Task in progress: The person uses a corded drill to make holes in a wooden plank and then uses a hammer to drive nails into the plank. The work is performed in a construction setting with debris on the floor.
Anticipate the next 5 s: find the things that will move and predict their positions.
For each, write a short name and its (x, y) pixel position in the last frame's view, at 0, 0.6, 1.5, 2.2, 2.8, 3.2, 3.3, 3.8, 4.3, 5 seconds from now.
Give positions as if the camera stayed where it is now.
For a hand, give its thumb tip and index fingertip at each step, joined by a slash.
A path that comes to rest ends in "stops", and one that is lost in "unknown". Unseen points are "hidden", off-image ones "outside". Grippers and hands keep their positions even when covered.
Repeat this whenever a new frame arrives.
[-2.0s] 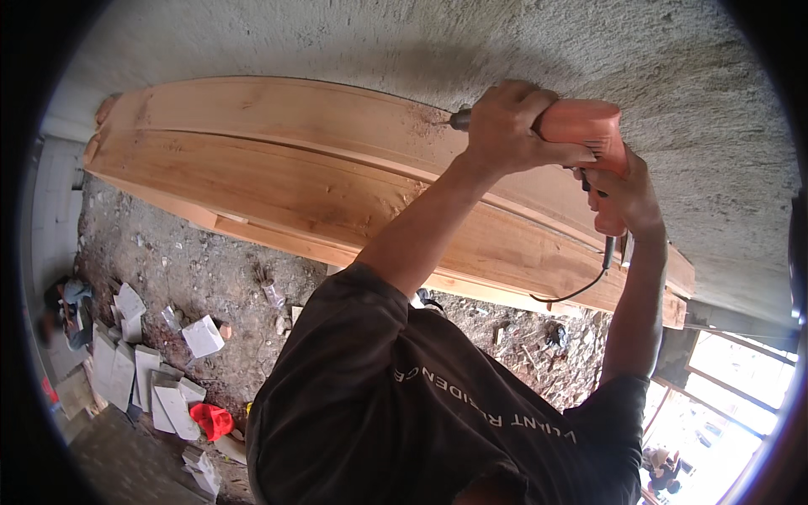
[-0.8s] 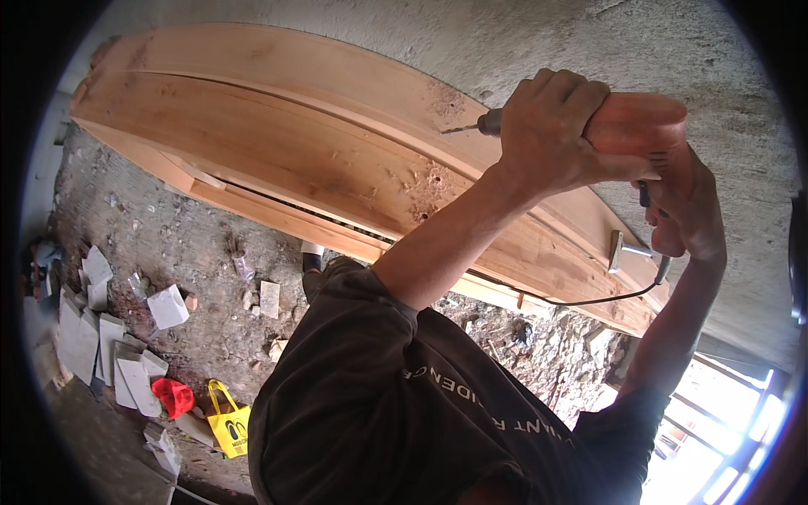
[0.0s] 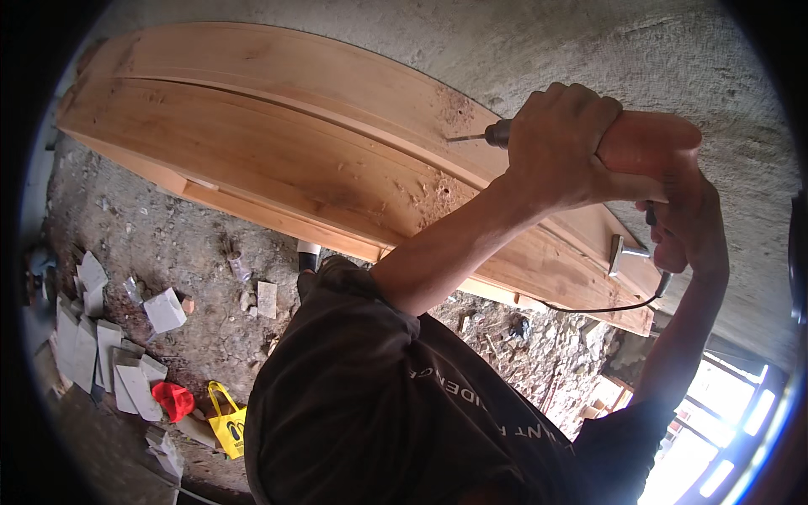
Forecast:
orange corded drill: (634, 144) (621, 176) (604, 168) (593, 161) (642, 187) (678, 345) (670, 373) (634, 428) (631, 431) (673, 383)
left hand: (643, 189)/(615, 113) (623, 218)/(609, 150) (606, 205)/(590, 142) (596, 196)/(579, 135) (652, 241)/(640, 169) (628, 229)/(623, 199) (589, 241)/(584, 214) (563, 234)/(558, 212) (556, 227)/(553, 198) (614, 237)/(616, 218)
right hand: (654, 204)/(651, 177) (631, 229)/(625, 214) (614, 220)/(611, 204) (603, 212)/(601, 193) (652, 244)/(650, 218) (670, 386)/(670, 380) (658, 408)/(661, 403) (622, 448)/(621, 446) (618, 451)/(622, 450) (657, 412)/(665, 412)

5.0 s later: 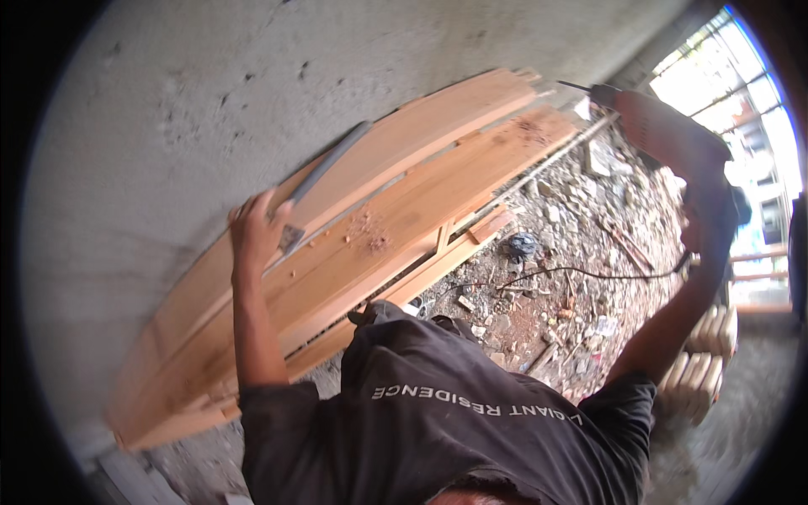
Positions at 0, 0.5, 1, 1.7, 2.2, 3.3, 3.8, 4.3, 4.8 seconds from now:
orange corded drill: (669, 136) (621, 97) (514, 84) (438, 79) (433, 74) (422, 56) (410, 51) (421, 55) (424, 66)
hatchet-style hammer with gray handle: (313, 181) (296, 203) (262, 302) (268, 305) stops
left hand: (283, 208)/(268, 194) (284, 220)/(277, 210) (251, 324)/(241, 308) (461, 119)/(389, 68) (465, 100)/(412, 73) (469, 70)/(404, 58) (450, 62)/(387, 58) (455, 68)/(398, 64) (453, 84)/(398, 68)
right hand: (695, 197)/(707, 181) (667, 146)/(672, 119) (566, 107)/(560, 73) (489, 96)/(478, 56) (477, 90)/(468, 61) (468, 72)/(449, 59) (457, 66)/(442, 59) (463, 77)/(450, 69) (463, 87)/(451, 79)

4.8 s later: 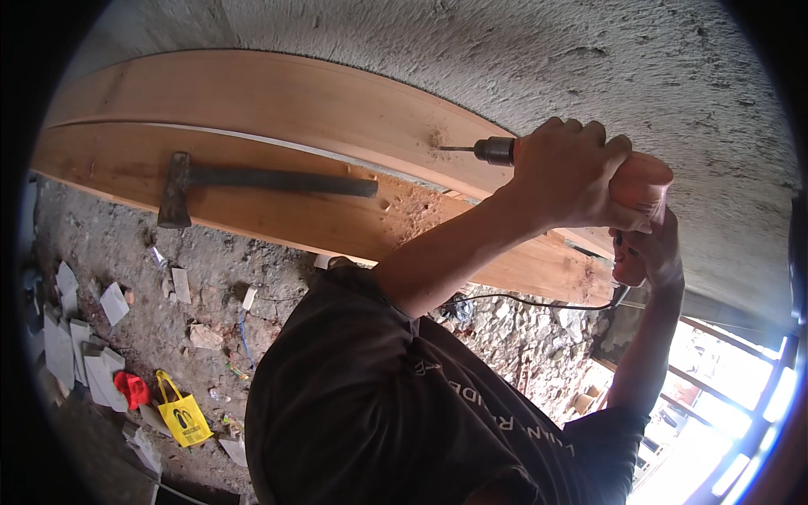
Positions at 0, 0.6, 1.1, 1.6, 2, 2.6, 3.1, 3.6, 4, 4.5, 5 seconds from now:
orange corded drill: (629, 179) (617, 173) (609, 169) (605, 160) (668, 170) (641, 128) (634, 116) (636, 116) (635, 111) (627, 157) (620, 164)
left hand: (630, 225)/(616, 152) (624, 216)/(609, 146) (616, 211)/(602, 139) (615, 202)/(600, 133) (669, 213)/(659, 141) (657, 178)/(639, 98) (654, 166)/(632, 86) (658, 168)/(633, 83) (657, 158)/(629, 85) (639, 202)/(621, 135) (626, 203)/(613, 140)
right hand: (626, 231)/(622, 208) (621, 225)/(615, 203) (612, 221)/(607, 195) (611, 211)/(605, 187) (666, 223)/(658, 193) (654, 183)/(642, 156) (652, 171)/(641, 145) (654, 174)/(642, 147) (651, 171)/(641, 146) (626, 202)/(616, 184) (618, 212)/(610, 202)

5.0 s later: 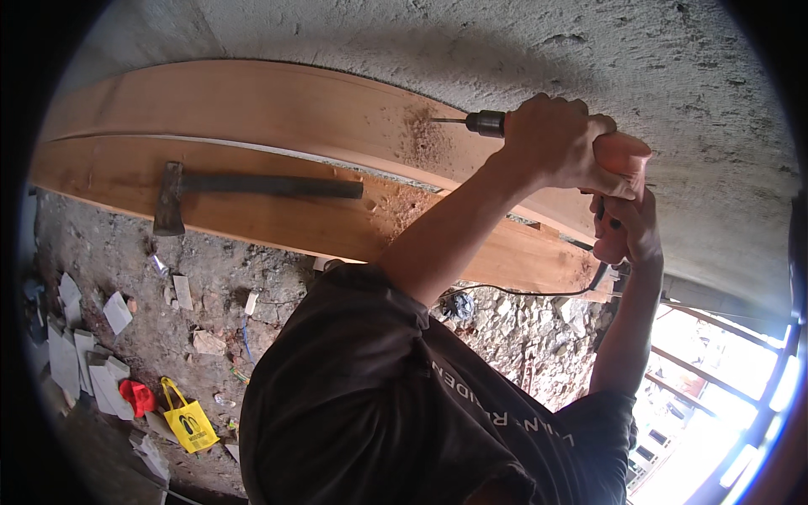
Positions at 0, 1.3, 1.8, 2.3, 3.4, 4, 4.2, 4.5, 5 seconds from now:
orange corded drill: (611, 154) (589, 145) (585, 142) (583, 143) (686, 288) (693, 249) (687, 236) (681, 234) (673, 220)
left hand: (618, 193)/(603, 130) (601, 182)/(590, 121) (600, 180)/(589, 127) (594, 175)/(586, 121) (688, 293)/(697, 261) (677, 265)/(689, 210) (669, 251)/(682, 207) (661, 244)/(675, 206) (654, 236)/(669, 195)
right hand: (610, 202)/(602, 193) (593, 190)/(587, 181) (589, 192)/(585, 182) (587, 189)/(583, 180) (702, 329)/(703, 308) (702, 304)/(702, 299) (702, 293)/(700, 287) (698, 290)/(695, 286) (692, 271)/(691, 269)

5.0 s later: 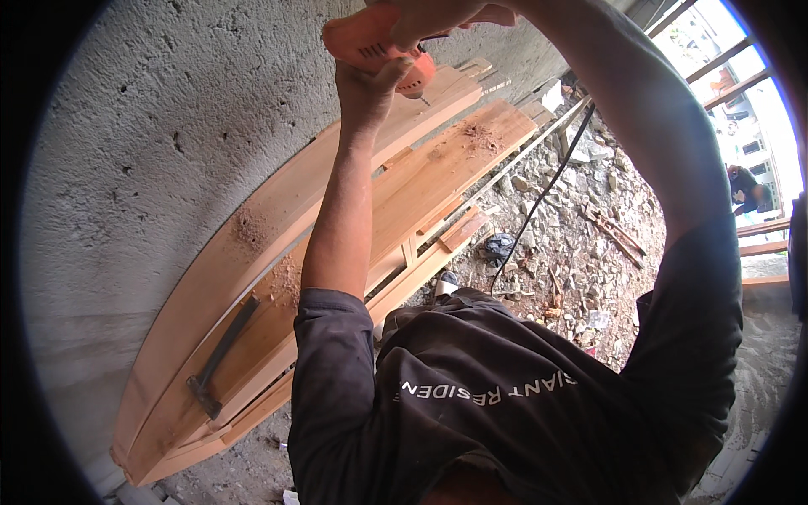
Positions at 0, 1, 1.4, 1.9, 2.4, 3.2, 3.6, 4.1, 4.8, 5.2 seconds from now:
orange corded drill: (376, 39) (373, 37) (368, 36) (347, 48) (354, 57) (357, 68) (357, 70) (362, 74) (367, 76) (368, 77)
left hand: (412, 59)/(379, 25) (408, 56)/(381, 23) (401, 54)/(375, 23) (391, 57)/(371, 36) (391, 68)/(377, 50) (393, 75)/(374, 56) (394, 76)/(373, 57) (397, 79)/(377, 62) (401, 81)/(383, 64) (402, 83)/(384, 65)
right hand: (413, 34)/(434, 28) (412, 35)/(445, 29) (399, 32)/(427, 26) (377, 41)/(425, 30) (362, 60)/(406, 48) (385, 62)/(398, 50) (385, 63)/(398, 52) (388, 66)/(401, 54) (400, 72)/(408, 58) (397, 75)/(409, 63)

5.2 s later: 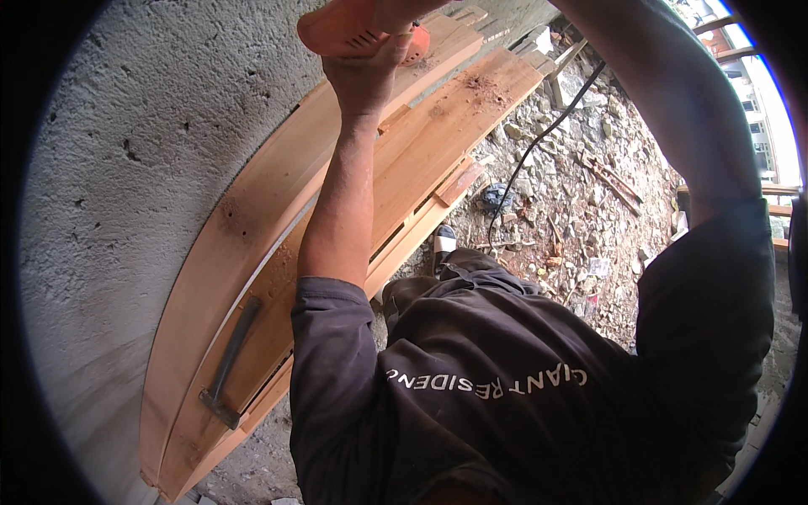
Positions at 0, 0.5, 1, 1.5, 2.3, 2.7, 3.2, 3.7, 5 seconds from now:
orange corded drill: (359, 28) (360, 28) (361, 30) (270, 20) outside outside outside outside (312, 22)
left hand: (399, 33)/(373, 14) (404, 33)/(373, 14) (397, 32)/(375, 17) (321, 4)/outside (377, 4)/outside outside outside outside (357, 18)/(340, 11)
right hand: (407, 20)/(416, 8) (412, 17)/(414, 7) (403, 23)/(410, 3) (319, 5)/outside outside outside outside outside (364, 1)/outside

